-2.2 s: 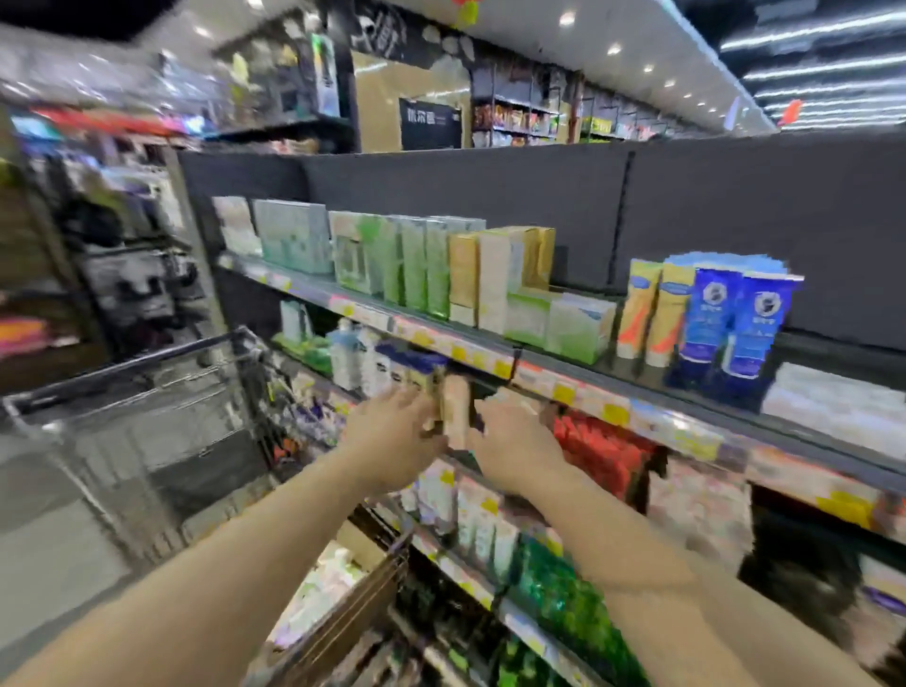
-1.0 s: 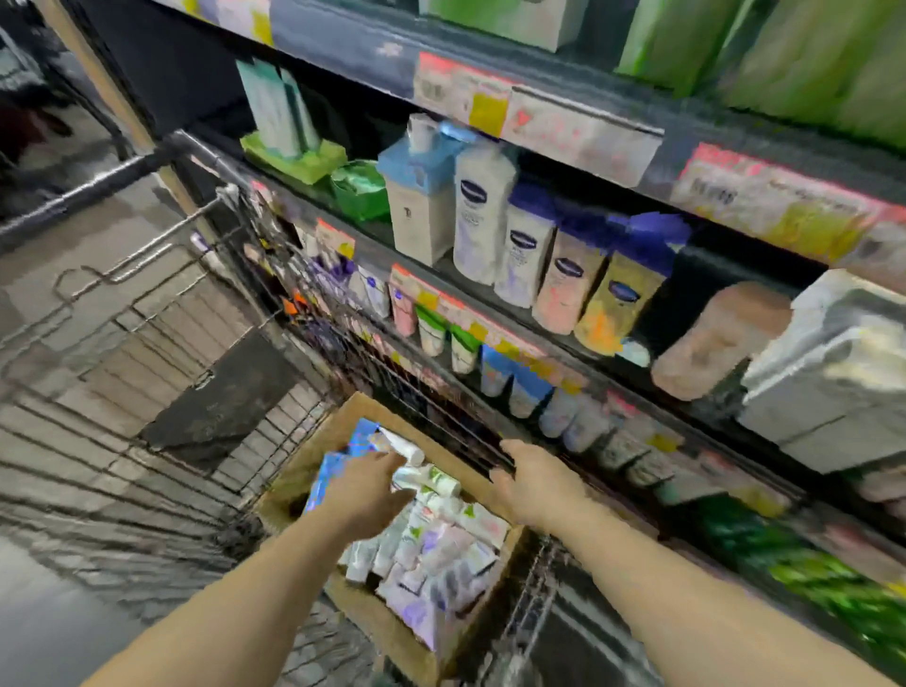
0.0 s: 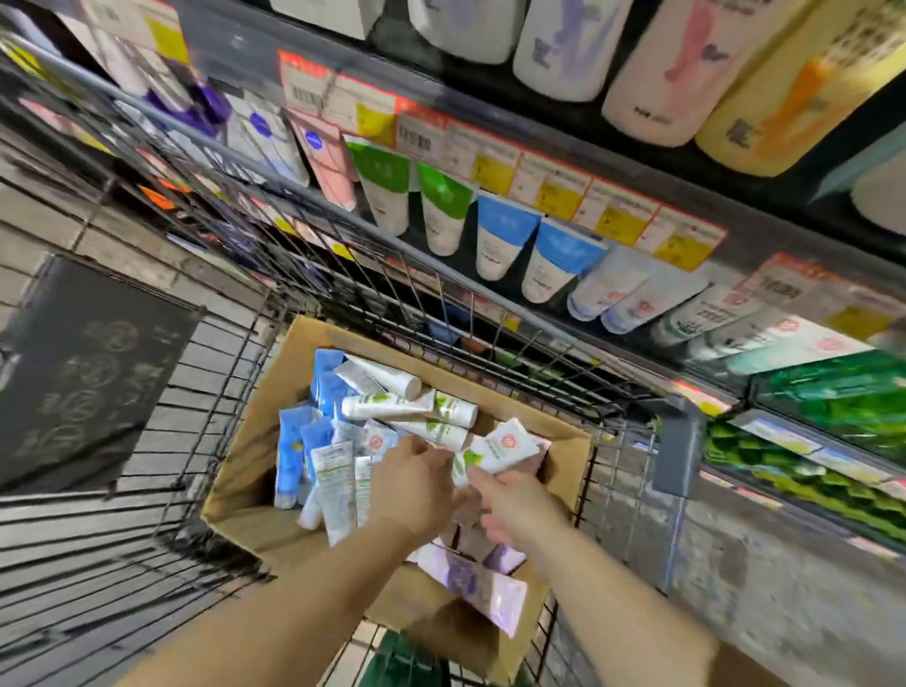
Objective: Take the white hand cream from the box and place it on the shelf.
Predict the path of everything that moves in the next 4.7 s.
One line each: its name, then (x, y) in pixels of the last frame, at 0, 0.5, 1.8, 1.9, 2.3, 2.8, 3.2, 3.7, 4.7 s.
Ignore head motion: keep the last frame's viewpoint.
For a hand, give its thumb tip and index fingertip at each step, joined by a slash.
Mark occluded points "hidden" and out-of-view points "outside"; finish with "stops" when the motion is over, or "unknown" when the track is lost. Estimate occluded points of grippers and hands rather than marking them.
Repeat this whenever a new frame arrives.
white hand cream tube with green leaf print: (495, 450) (500, 462) outside outside hidden hidden hidden hidden hidden
white hand cream tube with green leaf print: (388, 407) (404, 404) outside hidden hidden hidden hidden hidden hidden
left hand: (471, 488)/(454, 471) (375, 409)/(366, 391) outside outside unknown
right hand: (466, 464)/(471, 489) (473, 475)/(480, 488) outside outside unknown

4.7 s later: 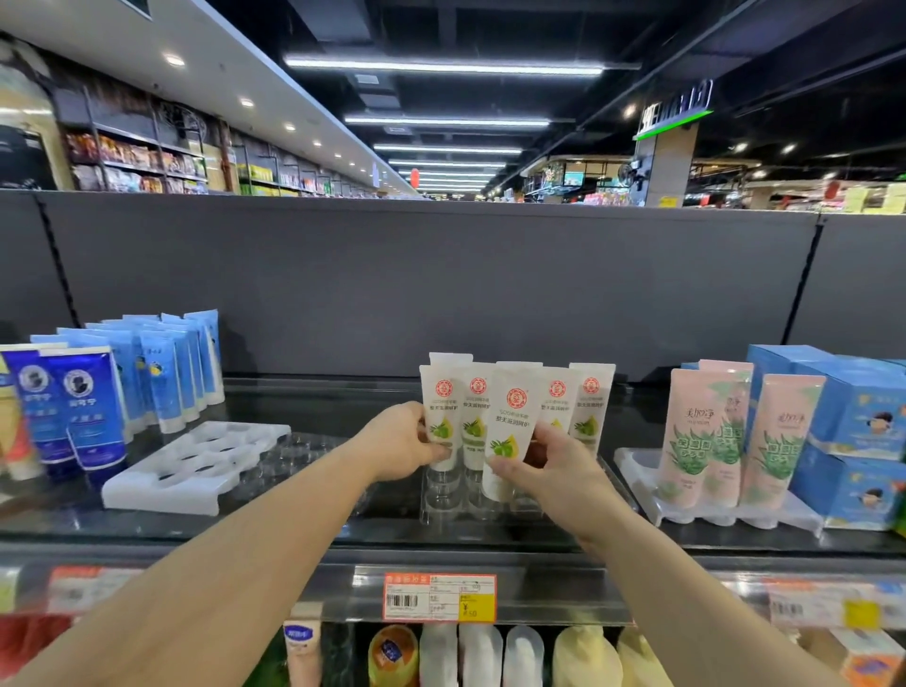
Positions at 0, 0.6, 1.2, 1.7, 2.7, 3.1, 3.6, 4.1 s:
white hand cream tube with green leaf print: (511, 429) (479, 401) (479, 401) (479, 401) hidden hidden hidden hidden
left hand: (450, 454)/(447, 426) (439, 464)/(439, 442) (446, 468)/(448, 454) (424, 450)/(408, 419) unknown
right hand: (490, 454)/(498, 425) (445, 438)/(451, 415) (445, 451)/(445, 433) (452, 428)/(465, 422) unknown

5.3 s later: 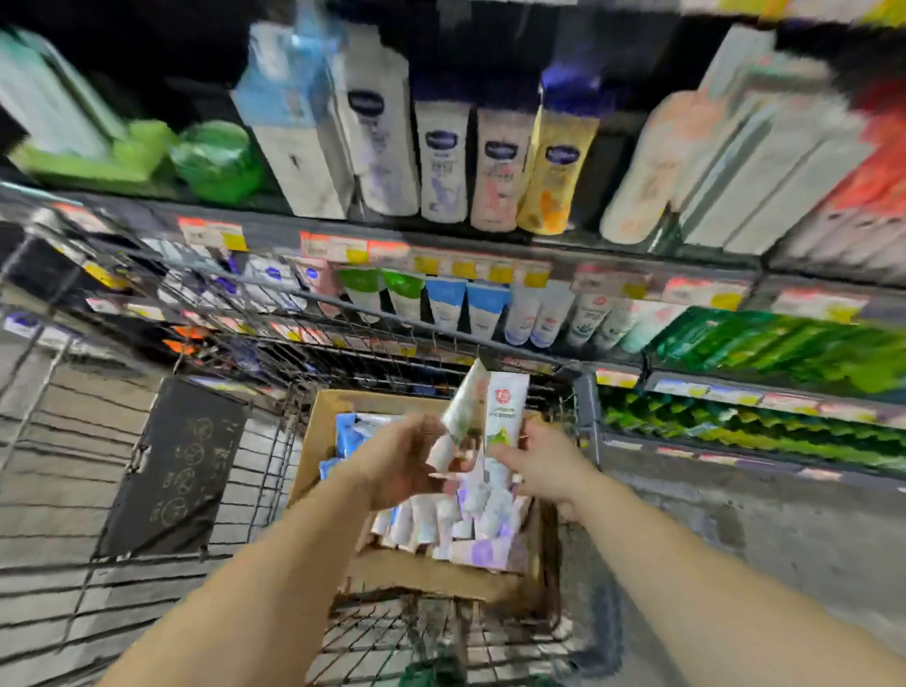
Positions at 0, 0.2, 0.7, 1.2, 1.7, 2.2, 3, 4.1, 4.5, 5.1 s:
white hand cream tube with green leaf print: (459, 414) (550, 352) outside outside outside outside outside outside outside hidden
white hand cream tube with green leaf print: (503, 422) (648, 379) hidden hidden hidden outside hidden outside hidden hidden
left hand: (449, 429)/(461, 436) (575, 377)/(575, 376) outside outside outside outside outside outside outside outside/(877, 583)
right hand: (486, 448)/(491, 445) (599, 393)/(604, 385) outside unknown

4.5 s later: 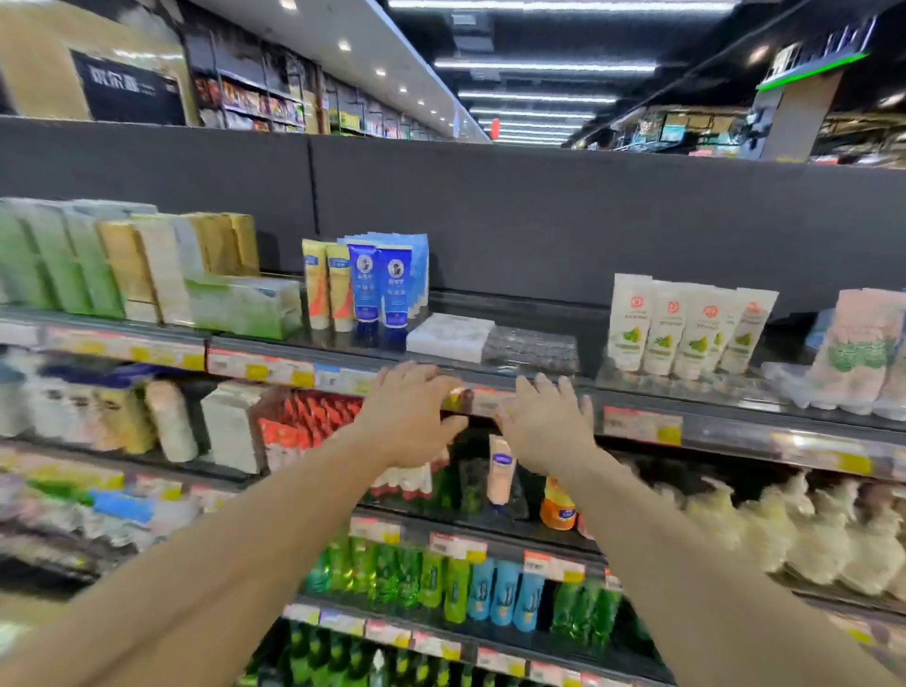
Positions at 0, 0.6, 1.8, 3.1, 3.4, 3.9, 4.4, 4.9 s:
white hand cream tube with green leaf print: hidden hidden outside (7, 655) (51, 660) outside (68, 514) (298, 502)
white hand cream tube with green leaf print: hidden hidden hidden outside outside outside (40, 507) (265, 471)
left hand: (470, 409)/(460, 378) outside outside outside outside outside (16, 511)/(9, 519) (241, 505)/(258, 489)
right hand: (499, 404)/(520, 373) outside outside/(14, 581) outside (12, 678)/(25, 681) outside (41, 520)/(73, 523) (280, 513)/(305, 503)

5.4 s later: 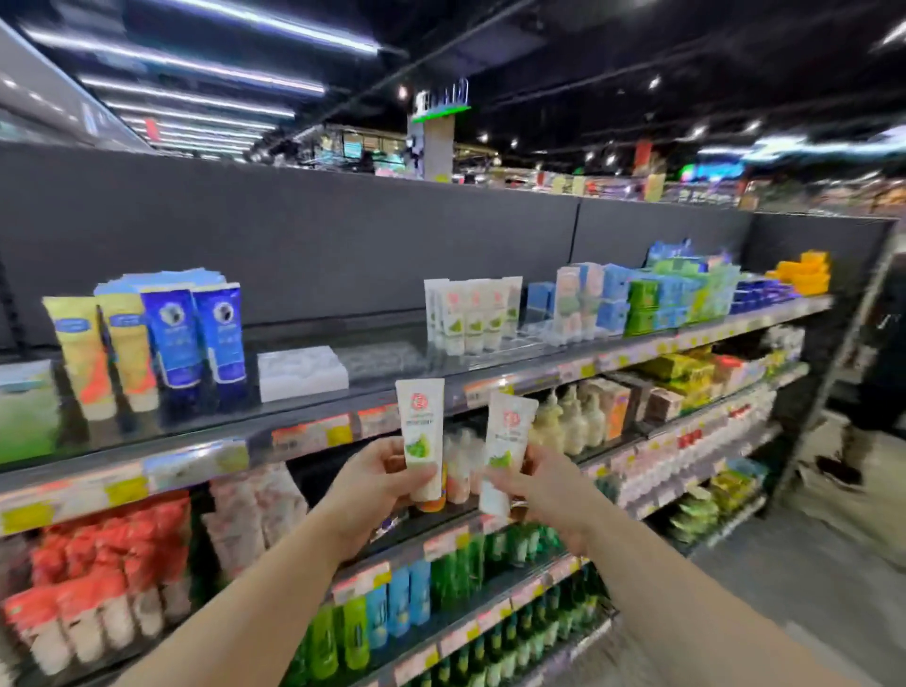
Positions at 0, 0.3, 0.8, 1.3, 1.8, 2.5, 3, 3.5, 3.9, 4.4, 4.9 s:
white hand cream tube with green leaf print: (504, 452) (531, 347) (525, 298) (506, 315) stops
white hand cream tube with green leaf print: (422, 438) (452, 334) (488, 309) (491, 309) (497, 308) (536, 298) (536, 304) (533, 307) (531, 304) (535, 305) (545, 307)
left hand: (432, 473)/(437, 460) (466, 358)/(459, 344) (498, 327)/(492, 314) (494, 329)/(492, 311) (495, 332)/(493, 313) (534, 346)/(522, 346) (535, 348)/(523, 336) (534, 350)/(524, 339) (536, 351)/(528, 341) (524, 339)/(513, 329) (462, 358)/(440, 341)
right hand: (483, 468)/(488, 456) (515, 360)/(521, 353) (516, 308)/(520, 303) (509, 326)/(503, 318) (516, 326)/(513, 321) (528, 309)/(530, 296) (527, 314)/(536, 289) (523, 322)/(535, 294) (528, 321)/(534, 301) (520, 341)/(528, 316) (467, 349)/(473, 326)

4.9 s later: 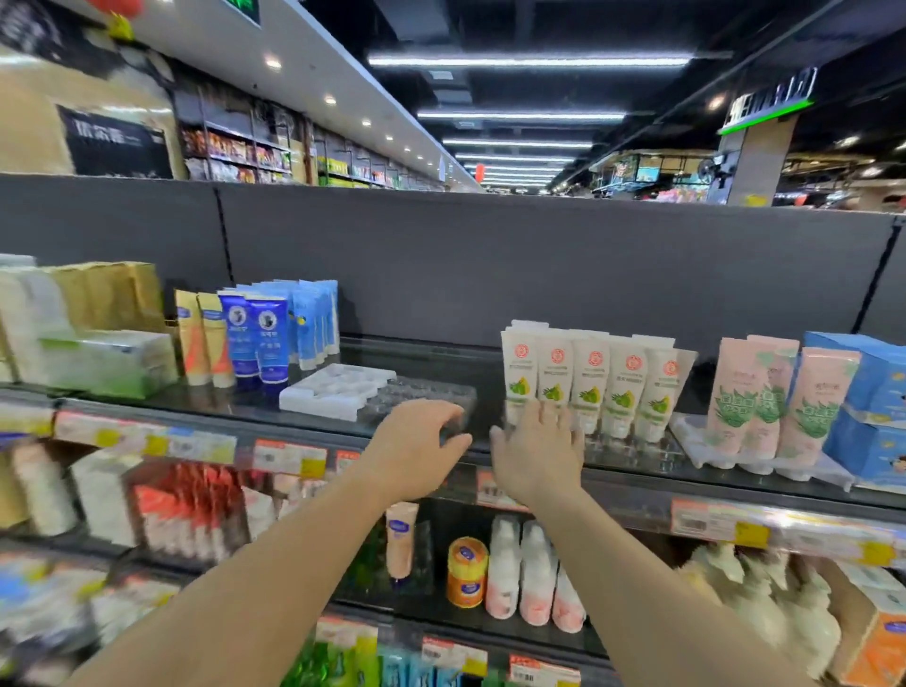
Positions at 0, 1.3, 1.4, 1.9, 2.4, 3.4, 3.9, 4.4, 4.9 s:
left hand: (469, 430)/(463, 398) outside outside outside outside outside outside outside outside
right hand: (495, 420)/(535, 391) outside outside outside outside outside outside outside outside

